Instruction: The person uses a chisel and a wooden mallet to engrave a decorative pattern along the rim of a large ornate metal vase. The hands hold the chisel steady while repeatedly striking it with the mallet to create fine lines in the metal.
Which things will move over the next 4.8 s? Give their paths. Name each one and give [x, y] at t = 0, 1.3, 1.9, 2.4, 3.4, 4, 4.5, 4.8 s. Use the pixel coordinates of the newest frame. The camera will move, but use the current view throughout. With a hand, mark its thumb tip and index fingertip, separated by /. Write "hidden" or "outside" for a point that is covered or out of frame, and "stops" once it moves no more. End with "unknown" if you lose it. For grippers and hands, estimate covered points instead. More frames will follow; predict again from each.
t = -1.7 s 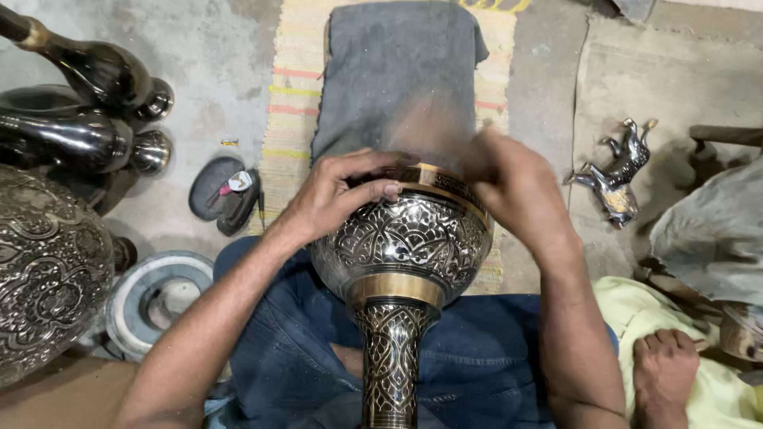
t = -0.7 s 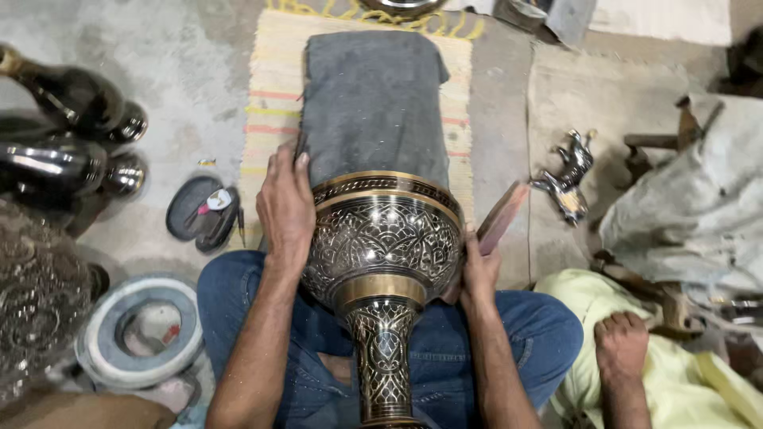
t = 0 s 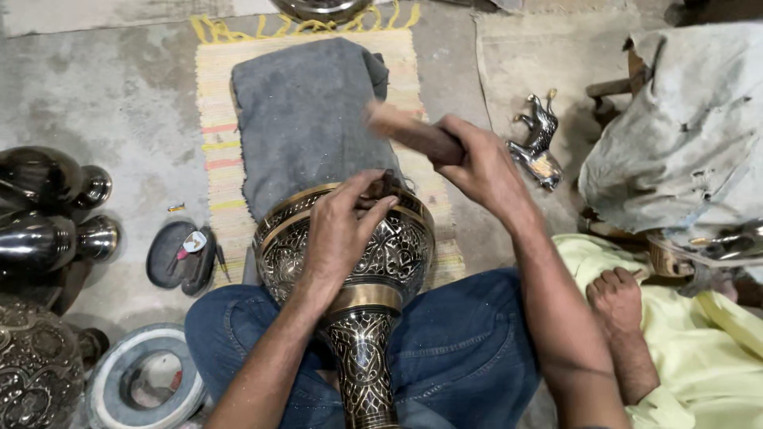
wooden mallet stick: [417, 135] [416, 165] [410, 166] [439, 132] [433, 147] [409, 166] [428, 139] [415, 154]
left hand: [394, 203]/[383, 174] [392, 209]/[385, 180] [393, 210]/[386, 187] [394, 213]/[386, 187] [385, 214]/[378, 189] [388, 213]/[379, 188] [388, 217]/[380, 190] [383, 217]/[375, 190]
right hand: [438, 167]/[442, 136] [432, 171]/[428, 146] [428, 168]/[431, 152] [427, 171]/[433, 162] [425, 169]/[433, 154] [431, 174]/[430, 159] [428, 182]/[421, 160] [431, 167]/[430, 144]

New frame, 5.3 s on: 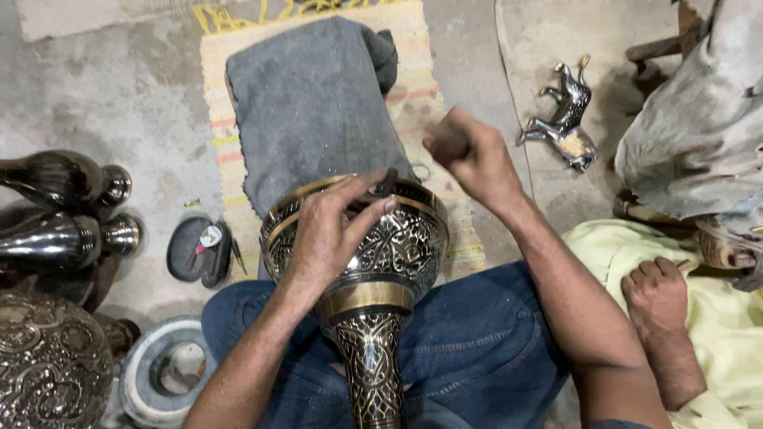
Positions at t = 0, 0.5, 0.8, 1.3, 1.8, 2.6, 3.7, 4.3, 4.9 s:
wooden mallet stick: [439, 139] [424, 146] [453, 103] [414, 156] [415, 160] [442, 141] [416, 158] [446, 114] [439, 130]
right hand: [431, 150]/[443, 136] [428, 151]/[434, 137] stops

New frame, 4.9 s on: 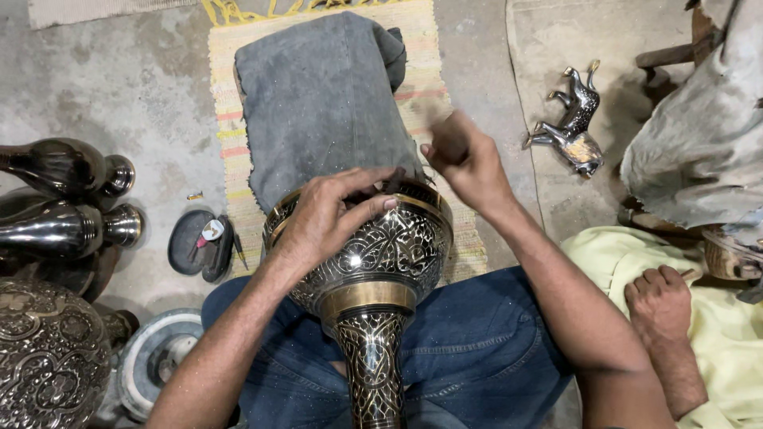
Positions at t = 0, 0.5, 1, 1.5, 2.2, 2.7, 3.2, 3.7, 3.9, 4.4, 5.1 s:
wooden mallet stick: [446, 131] [430, 153] [435, 146] [430, 155] [446, 119] [442, 133] [419, 156] [445, 136] [435, 143] [438, 147] [425, 149]
right hand: [433, 157]/[441, 144] [432, 152]/[437, 144] [429, 155]/[440, 149] [431, 163]/[435, 151] [437, 147]/[445, 127] [439, 145]/[452, 142] [434, 157]/[439, 144] [433, 156]/[441, 142] [435, 156]/[444, 139] [434, 161]/[438, 149] [433, 154]/[443, 143]

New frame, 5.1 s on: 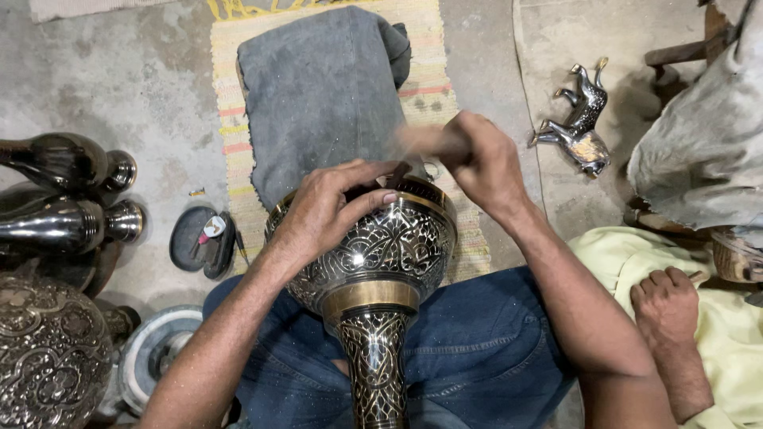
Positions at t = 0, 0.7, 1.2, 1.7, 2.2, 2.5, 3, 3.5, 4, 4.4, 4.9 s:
wooden mallet stick: [433, 143] [456, 127] [432, 145] [433, 137] [422, 152] [441, 135] [460, 107] [434, 135] [421, 151] [446, 122] [418, 150]
small metal chisel: [396, 176] [398, 176] [398, 180] [386, 167] [383, 172] [386, 169] [385, 169] [382, 165] [377, 169] [378, 165] [377, 172]
left hand: [392, 196]/[394, 167] [392, 200]/[390, 179] [391, 200]/[393, 176] [380, 192]/[382, 161] [383, 192]/[380, 161] [385, 188]/[383, 159] [386, 189]/[391, 159] [379, 188]/[380, 157] stops

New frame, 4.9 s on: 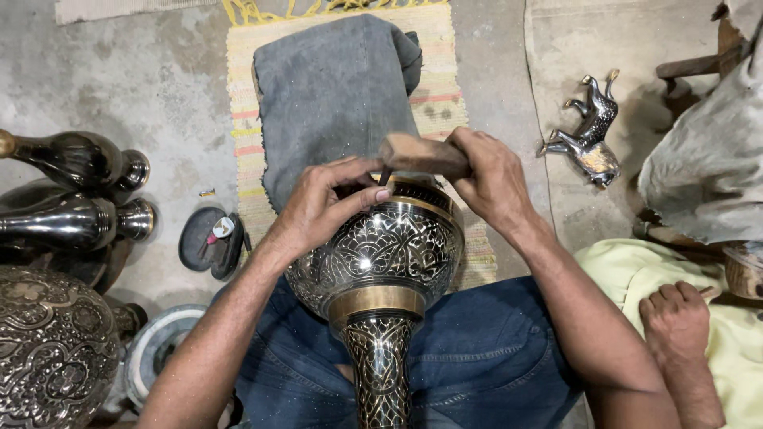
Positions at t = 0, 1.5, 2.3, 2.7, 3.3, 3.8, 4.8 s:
wooden mallet stick: [427, 156] [442, 126] [428, 149] [431, 134] [440, 138] [440, 138] [430, 147]
small metal chisel: [385, 178] [379, 167] [380, 170] [391, 161] [391, 164] stops
right hand: [449, 165]/[453, 147] [439, 154]/[446, 129] [454, 161]/[456, 140] [447, 158]/[448, 134] [456, 147]/[459, 135] [448, 152]/[451, 127] [452, 165]/[457, 137]

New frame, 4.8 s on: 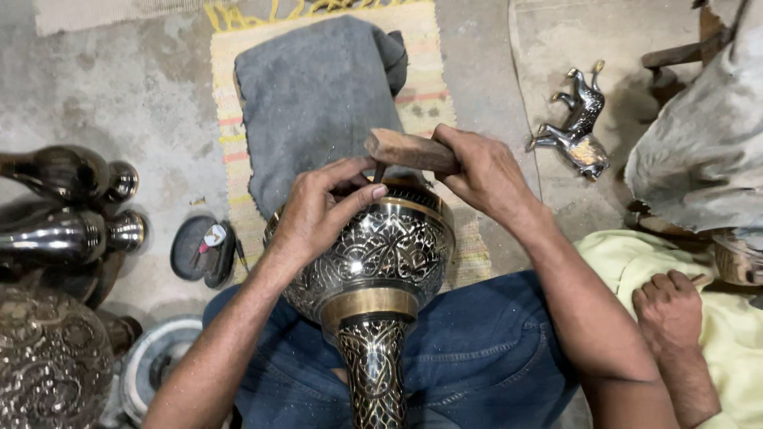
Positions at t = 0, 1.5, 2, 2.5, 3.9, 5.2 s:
wooden mallet stick: [414, 151] [455, 122] [454, 106] [429, 143] [456, 131] [421, 138]
small metal chisel: [379, 173] [395, 168] [395, 169] [397, 172] [391, 175] [369, 162]
left hand: [381, 191]/[380, 165] [397, 194]/[393, 165] [396, 192]/[393, 161] [398, 192]/[397, 164] [393, 195]/[388, 163] [373, 188]/[367, 159]
right hand: [436, 168]/[440, 140] [438, 148]/[449, 132] [436, 164]/[430, 139] [438, 162]/[449, 150] [444, 163]/[449, 140] [446, 157]/[440, 131]

